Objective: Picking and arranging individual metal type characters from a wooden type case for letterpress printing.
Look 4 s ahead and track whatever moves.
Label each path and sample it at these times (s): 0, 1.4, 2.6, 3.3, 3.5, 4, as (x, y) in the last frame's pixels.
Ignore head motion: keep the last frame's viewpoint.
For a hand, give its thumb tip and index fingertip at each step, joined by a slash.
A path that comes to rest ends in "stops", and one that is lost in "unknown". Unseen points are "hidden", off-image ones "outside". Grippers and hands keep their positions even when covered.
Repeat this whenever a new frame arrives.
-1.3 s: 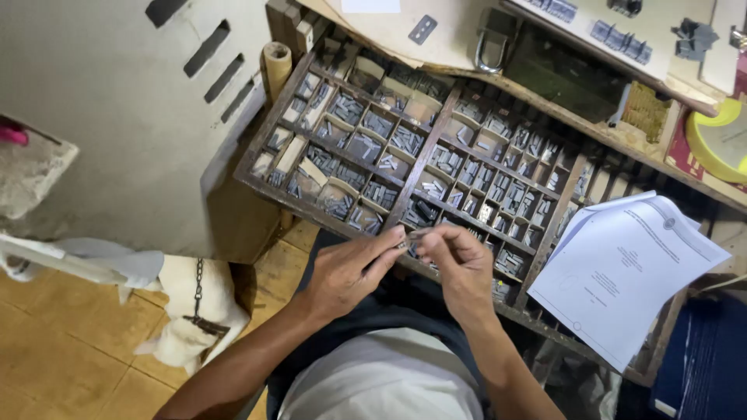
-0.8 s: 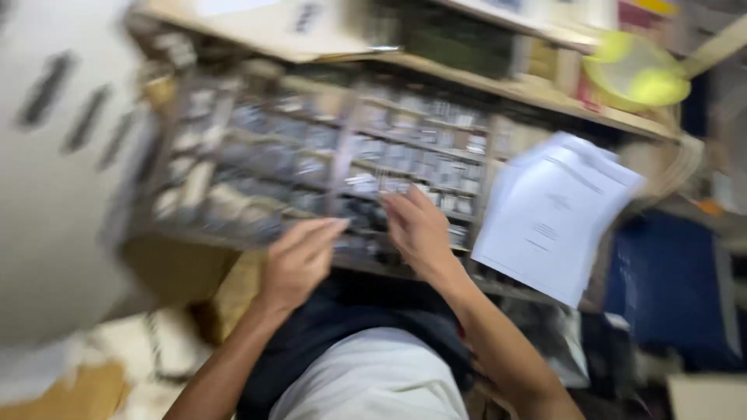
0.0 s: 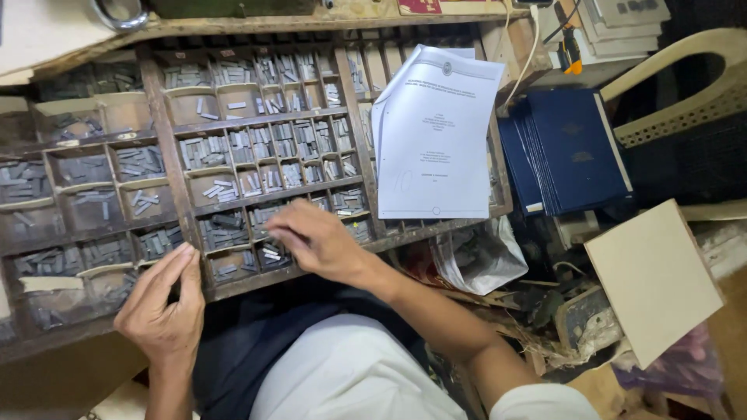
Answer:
row of assembled metal type: (187, 257) (267, 274) (35, 290) (49, 303) (44, 316) (37, 338)
small metal type piece: hidden hidden hidden (71, 263) (68, 281) (84, 300)
left hand: (192, 250)/(191, 251) (266, 273)/(265, 259) (33, 288)/(34, 278) (63, 297)/(27, 287) (60, 308)/(18, 298) (50, 334)/(2, 324)
right hand: (272, 234)/(266, 229) (297, 247)/(287, 242) (27, 127)/(16, 118) (88, 260)/(54, 233) (88, 277)/(51, 243) (97, 292)/(88, 290)

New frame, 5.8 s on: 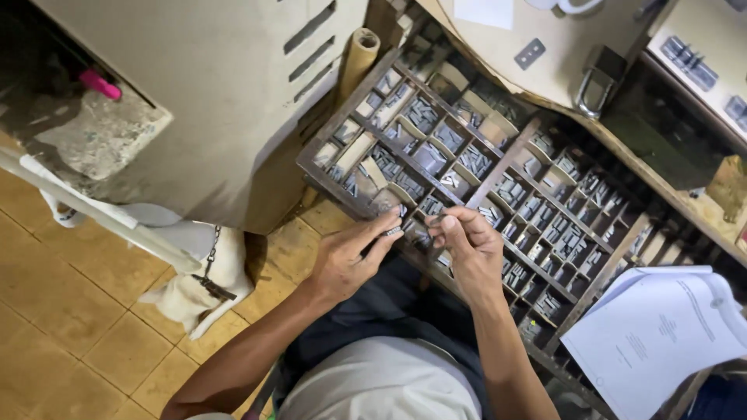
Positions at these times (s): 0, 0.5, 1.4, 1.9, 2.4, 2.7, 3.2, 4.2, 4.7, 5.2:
row of assembled metal type: (394, 230) (430, 247) (426, 252) (394, 268) (393, 251) (393, 258) (395, 260) (401, 267) (415, 274) (428, 280)
small metal type piece: (431, 222) (441, 240) hidden hidden hidden hidden hidden hidden hidden hidden
small metal type piece: hidden hidden hidden hidden hidden hidden (431, 258) (440, 273) (443, 274) (430, 275)
left hand: (397, 230)/(400, 211) (433, 248)/(443, 229) (431, 249)/(439, 229) (391, 270)/(404, 264) (396, 255)/(404, 250) (401, 259)/(404, 234) (404, 264)/(405, 237) (405, 268)/(410, 243) (416, 274)/(426, 255) (423, 284)/(440, 264)
right hand: (445, 220)/(443, 212) (449, 241)/(449, 234) (445, 257)/(438, 246) (427, 248)/(426, 243) (421, 225)/(425, 226) (424, 233)/(421, 232) (432, 264)/(433, 254) (447, 280)/(456, 262) (449, 279)/(459, 262) (429, 286)/(433, 270)

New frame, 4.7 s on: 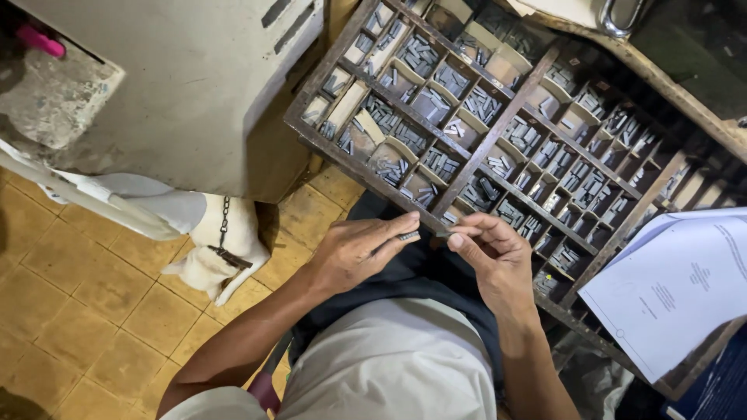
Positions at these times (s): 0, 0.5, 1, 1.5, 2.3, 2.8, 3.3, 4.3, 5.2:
row of assembled metal type: (409, 234) (433, 239) (432, 238) (447, 240) (581, 279) (596, 278) (605, 284) (575, 280) (552, 262)
small metal type piece: hidden hidden hidden hidden hidden (592, 222) (575, 269) (554, 272) hidden
left hand: (411, 234)/(420, 213) (416, 244)/(434, 222) (410, 246)/(421, 241) (422, 248)/(430, 236) (522, 272)/(536, 262) (541, 273)/(554, 266) (560, 277)/(588, 265) (543, 276)/(566, 259) (502, 294)/(535, 244)
right hand: (452, 238)/(462, 220) (430, 246)/(434, 229) (559, 221)/(554, 248) (588, 228)/(583, 214) (578, 221)/(580, 219) (595, 229)/(590, 229) (578, 278)/(588, 262) (564, 276)/(543, 276) (517, 267)/(520, 266)

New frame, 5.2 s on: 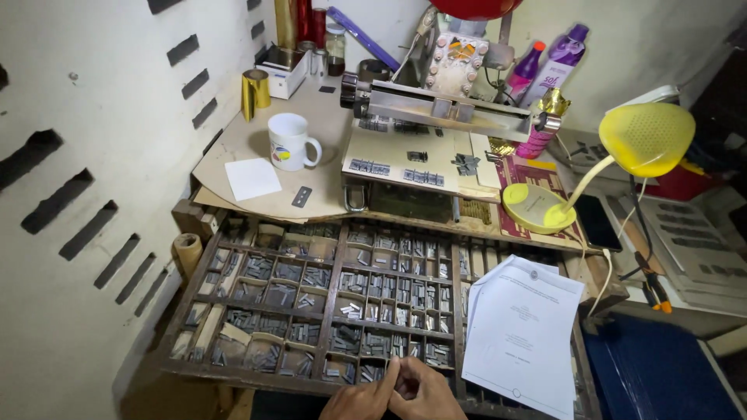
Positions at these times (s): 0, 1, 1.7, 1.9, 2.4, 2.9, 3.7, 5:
row of assembled metal type: (397, 364) hidden hidden hidden hidden hidden (374, 159) (374, 159)
short dark block of metal type: (417, 155) (417, 155) (415, 153) hidden hidden hidden (356, 155) (356, 155)
left hand: (401, 417)/(399, 358) (333, 356)/(326, 327) (332, 356)/(327, 329) (329, 349)/(326, 329) (336, 355)/(329, 328) (334, 353)/(330, 329) (331, 357)/(328, 333) (332, 355)/(338, 340)
right hand: (388, 384)/(392, 382) (456, 154)/(458, 155) (452, 151)/(440, 142) (489, 162)/(446, 156) (355, 149)/(385, 150) (351, 144)/(387, 152) (432, 290)/(430, 290) (407, 364)/(410, 364)

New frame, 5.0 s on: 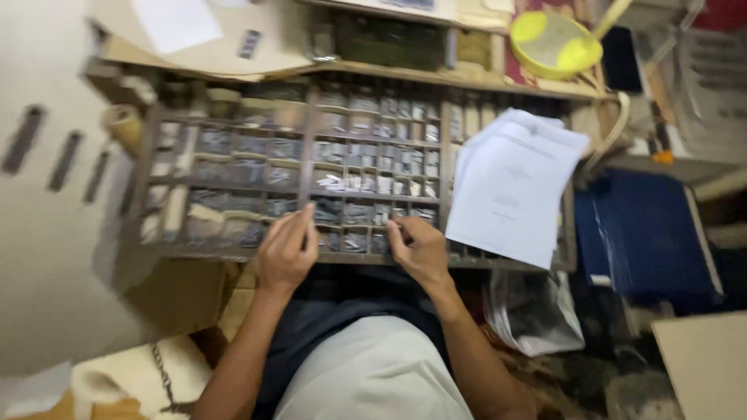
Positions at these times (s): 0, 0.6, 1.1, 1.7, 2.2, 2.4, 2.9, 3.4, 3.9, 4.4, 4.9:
stapled white printed sheets: (514, 190) (514, 190) (514, 190) (518, 190) (520, 191) (523, 191) (541, 199) (556, 265) (487, 237) (542, 247) (508, 243)
left hand: (309, 222)/(313, 206) (317, 220)/(320, 208) (316, 224)/(322, 212) (319, 220)/(324, 209) (373, 219)/(378, 208) (438, 213)/(451, 195) (503, 167)/(510, 151) (567, 195)/(576, 197) (477, 171)/(455, 130) (483, 203)/(500, 194) (491, 204)/(489, 158)
right hand: (388, 225)/(392, 225) (518, 287)/(522, 288) (550, 272)/(548, 252) (566, 271)/(558, 269) (569, 248)/(563, 247) (603, 206)/(601, 208) (707, 183)/(703, 180) (608, 196)/(595, 185) (531, 248)/(530, 255) (620, 268)/(600, 267) (599, 200)/(587, 223)

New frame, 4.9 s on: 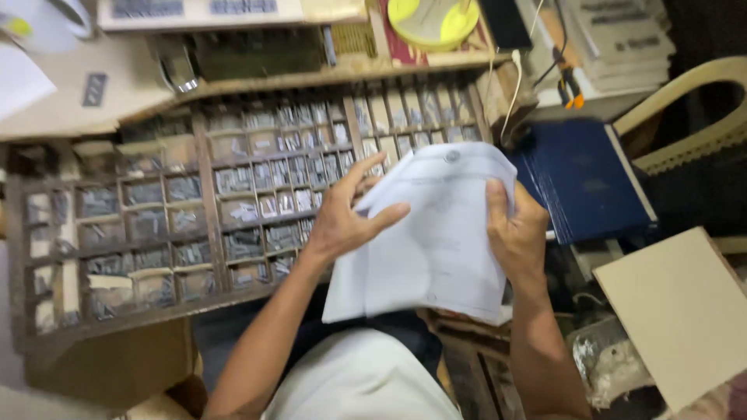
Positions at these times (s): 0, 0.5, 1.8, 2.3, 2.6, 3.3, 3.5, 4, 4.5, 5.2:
stapled white printed sheets: (426, 233) (433, 195) (433, 159) (436, 168) stops
small metal type piece: hidden hidden hidden hidden hidden hidden hidden (181, 293) (130, 321) (100, 342)
left hand: (392, 202)/(383, 153) (390, 161)/(390, 136) (398, 200)/(400, 180) (386, 210)/(393, 188) (282, 291)/(287, 275) (203, 358)/(188, 346) (193, 354)/(188, 344) (191, 309)/(170, 289) (135, 329)/(126, 317) (106, 346)/(98, 338)
right hand: (495, 172)/(492, 197) (465, 179)/(472, 173) (479, 160)/(493, 140) (460, 199)/(458, 193) (461, 207)/(456, 201) (233, 284)/(236, 277) (242, 284)/(243, 277) (186, 300)/(181, 295) (211, 286)/(203, 282) (181, 289)/(192, 293)

